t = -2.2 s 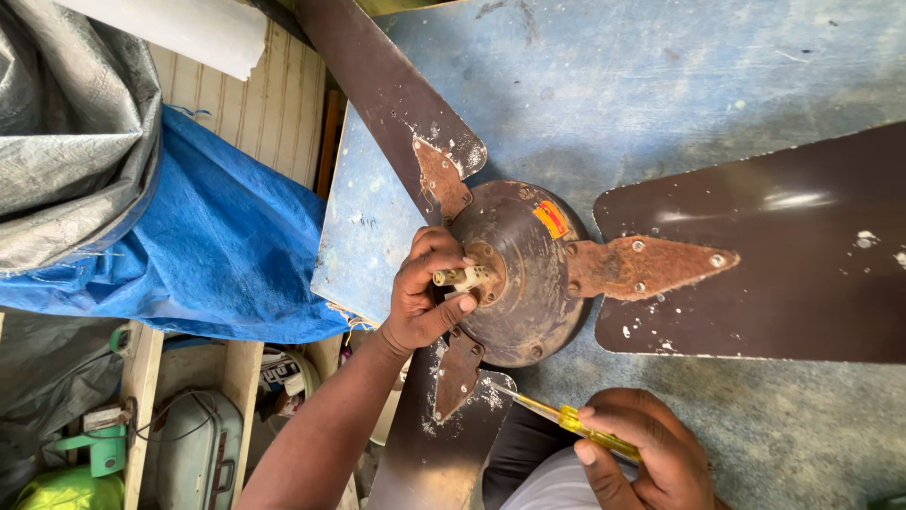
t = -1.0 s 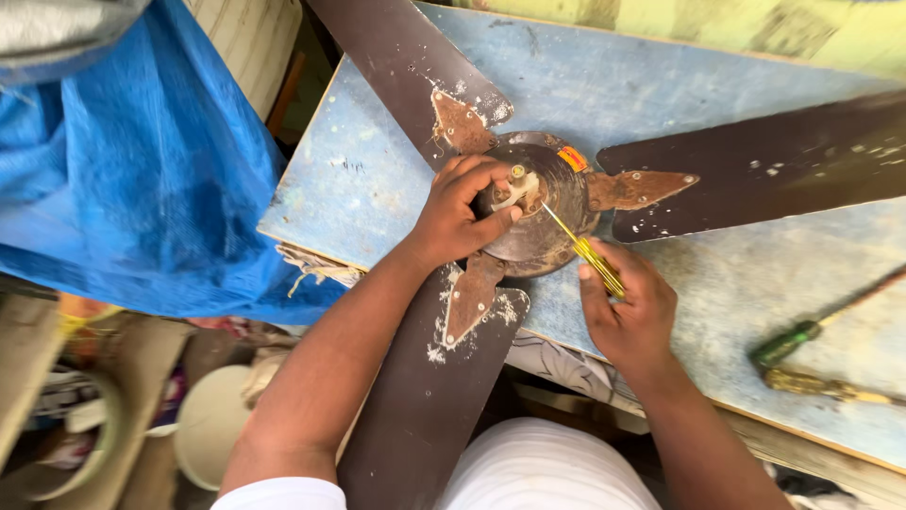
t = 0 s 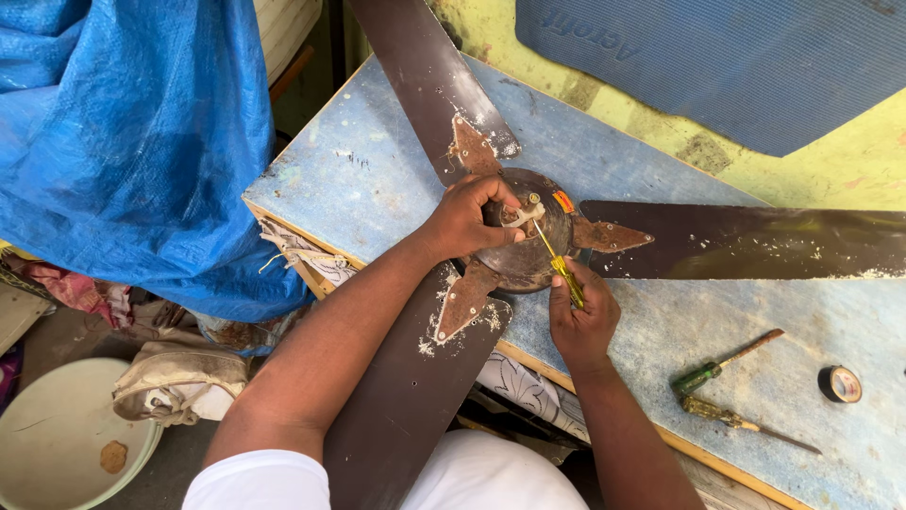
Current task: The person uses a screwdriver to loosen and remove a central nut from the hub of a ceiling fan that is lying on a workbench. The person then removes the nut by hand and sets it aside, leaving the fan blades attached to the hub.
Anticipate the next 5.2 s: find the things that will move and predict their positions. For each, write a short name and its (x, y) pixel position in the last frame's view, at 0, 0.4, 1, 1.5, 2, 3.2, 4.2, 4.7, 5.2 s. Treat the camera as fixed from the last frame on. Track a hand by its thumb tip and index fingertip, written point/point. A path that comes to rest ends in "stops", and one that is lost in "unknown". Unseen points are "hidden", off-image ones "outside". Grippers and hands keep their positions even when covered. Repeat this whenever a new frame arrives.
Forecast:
yellow-handled screwdriver: (558, 264) (569, 260) (585, 253) (592, 255) stops
left hand: (520, 239)/(512, 209) (530, 234)/(521, 202) (539, 220)/(535, 191) (527, 225)/(546, 203) (559, 236)/(516, 213) (536, 225)/(537, 194) (539, 232)/(535, 209) (543, 228)/(564, 184) (567, 219)/(534, 201)
right hand: (557, 276)/(567, 263) (570, 273)/(579, 258) (583, 271)/(593, 251) (589, 276)/(602, 256) stops

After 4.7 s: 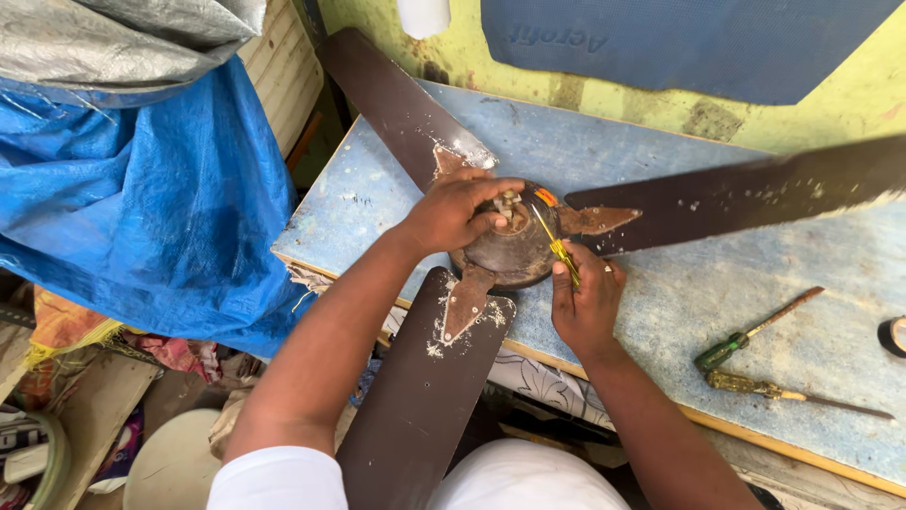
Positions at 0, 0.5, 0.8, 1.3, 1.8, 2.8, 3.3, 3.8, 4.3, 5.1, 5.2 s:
yellow-handled screwdriver: (556, 246) (555, 245) (553, 247) (542, 252) (538, 253) (533, 253) (524, 253) (523, 255) (524, 253) (525, 247) (526, 243)
left hand: (506, 226)/(521, 184) (528, 216)/(497, 203) (498, 222)/(501, 200) (502, 210)/(509, 200) stops
right hand: (558, 267)/(570, 250) (556, 265)/(566, 247) (555, 265)/(565, 246) (543, 267)/(550, 251) (540, 268)/(547, 253) (536, 262)/(547, 250) (523, 261)/(534, 249) (520, 263)/(530, 251) (521, 264)/(530, 252) (527, 262)/(528, 245) (529, 263)/(530, 243)

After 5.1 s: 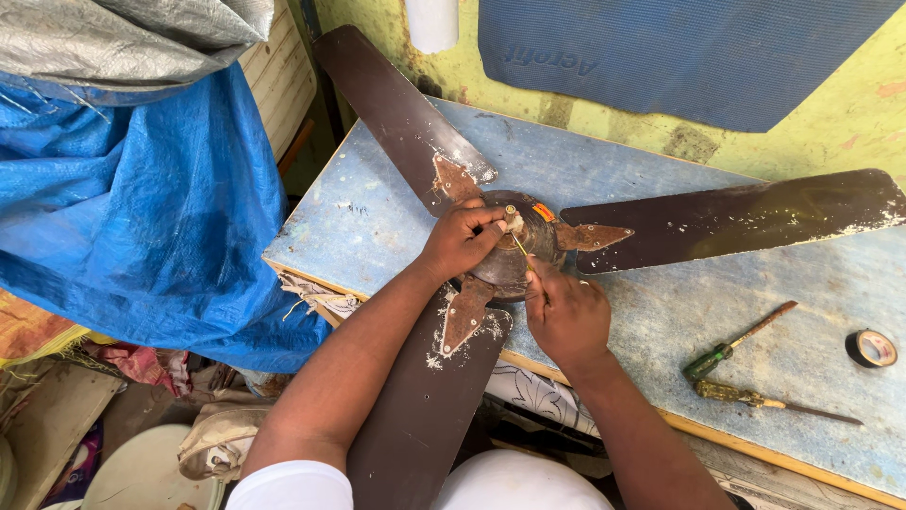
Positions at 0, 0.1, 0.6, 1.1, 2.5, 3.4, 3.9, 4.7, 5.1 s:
right hand: (531, 276)/(533, 259) (533, 276)/(535, 257) (528, 278)/(531, 259) (538, 266)/(537, 253) (531, 277)/(538, 262) (529, 276)/(535, 262) (523, 276)/(528, 258) (526, 287)/(522, 255) (523, 287)/(526, 276)

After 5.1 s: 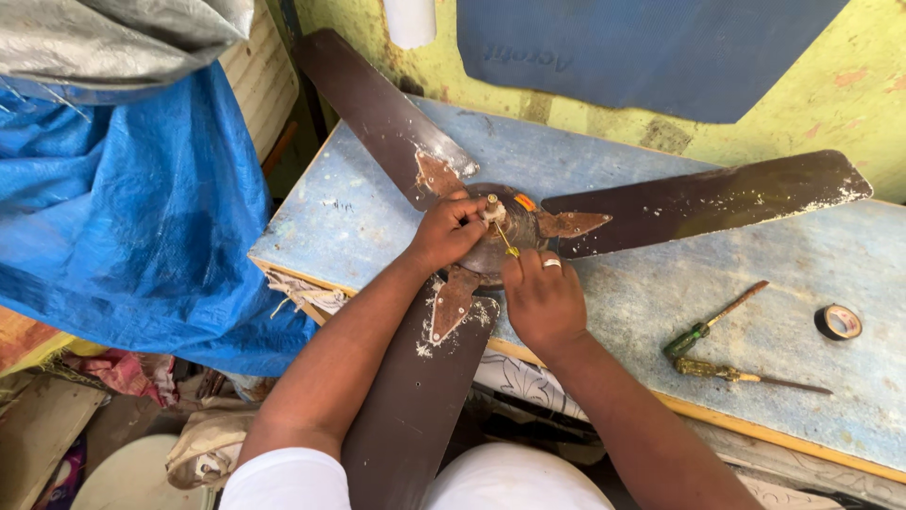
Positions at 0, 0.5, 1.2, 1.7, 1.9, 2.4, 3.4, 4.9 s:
left hand: (482, 227)/(484, 217) (478, 241)/(492, 188) (505, 264)/(511, 240) (494, 260)/(511, 241) (495, 260)/(509, 241) (472, 218)/(466, 185) (482, 227)/(490, 203) (484, 228)/(491, 204)
right hand: (511, 275)/(513, 264) (514, 269)/(513, 255) (521, 272)/(531, 251) (507, 285)/(523, 253) (532, 282)/(513, 261) (525, 281)/(516, 269) stops

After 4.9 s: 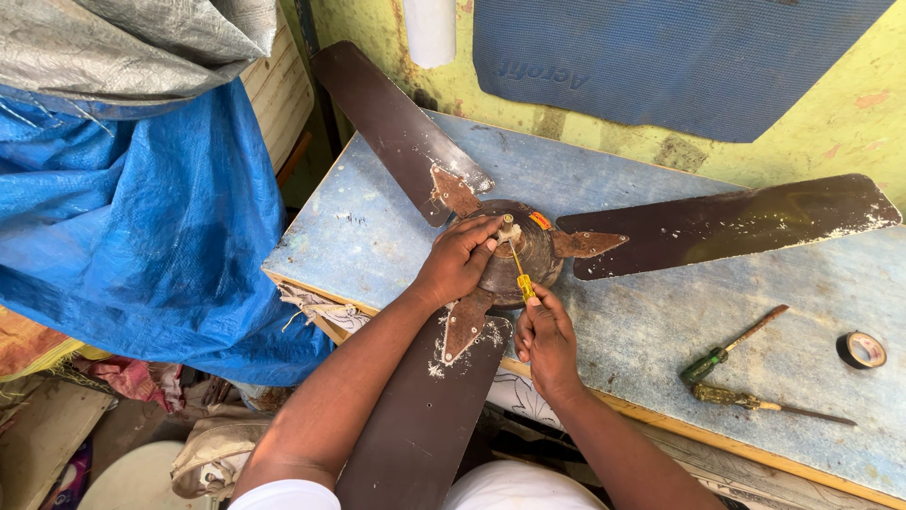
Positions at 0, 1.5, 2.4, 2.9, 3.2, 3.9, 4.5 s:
yellow-handled screwdriver: (524, 280) (526, 275) (500, 285) (550, 278) (539, 271) (531, 272) (523, 266)
right hand: (534, 301)/(525, 284) (524, 296)/(535, 268) (510, 315)/(502, 295) (560, 298)/(564, 279) (537, 291)/(550, 274) (531, 295)/(535, 284) (525, 294)/(527, 269)

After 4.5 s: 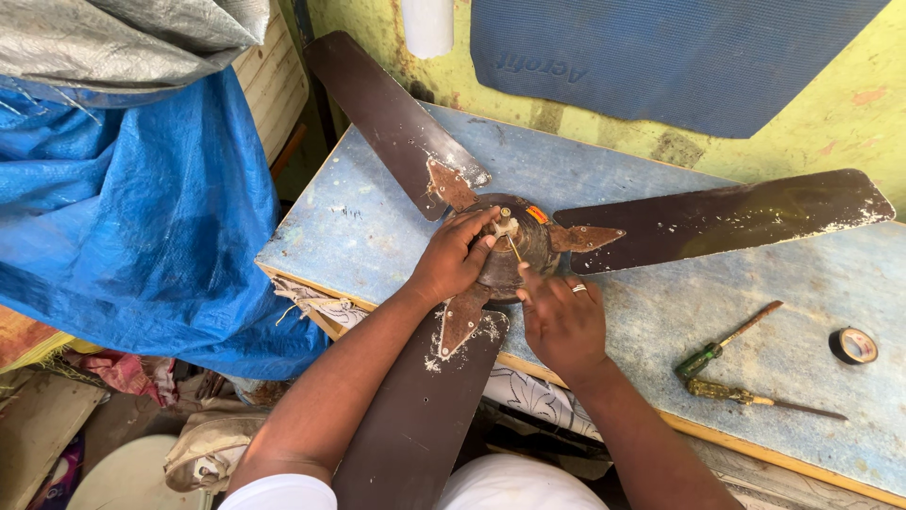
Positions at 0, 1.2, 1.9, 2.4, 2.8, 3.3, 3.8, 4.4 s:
right hand: (523, 291)/(525, 266) (542, 286)/(538, 264) (537, 284)/(533, 262) (527, 288)/(525, 264) (540, 286)/(539, 266) (516, 291)/(519, 262) (523, 294)/(522, 273) (526, 298)/(514, 280)

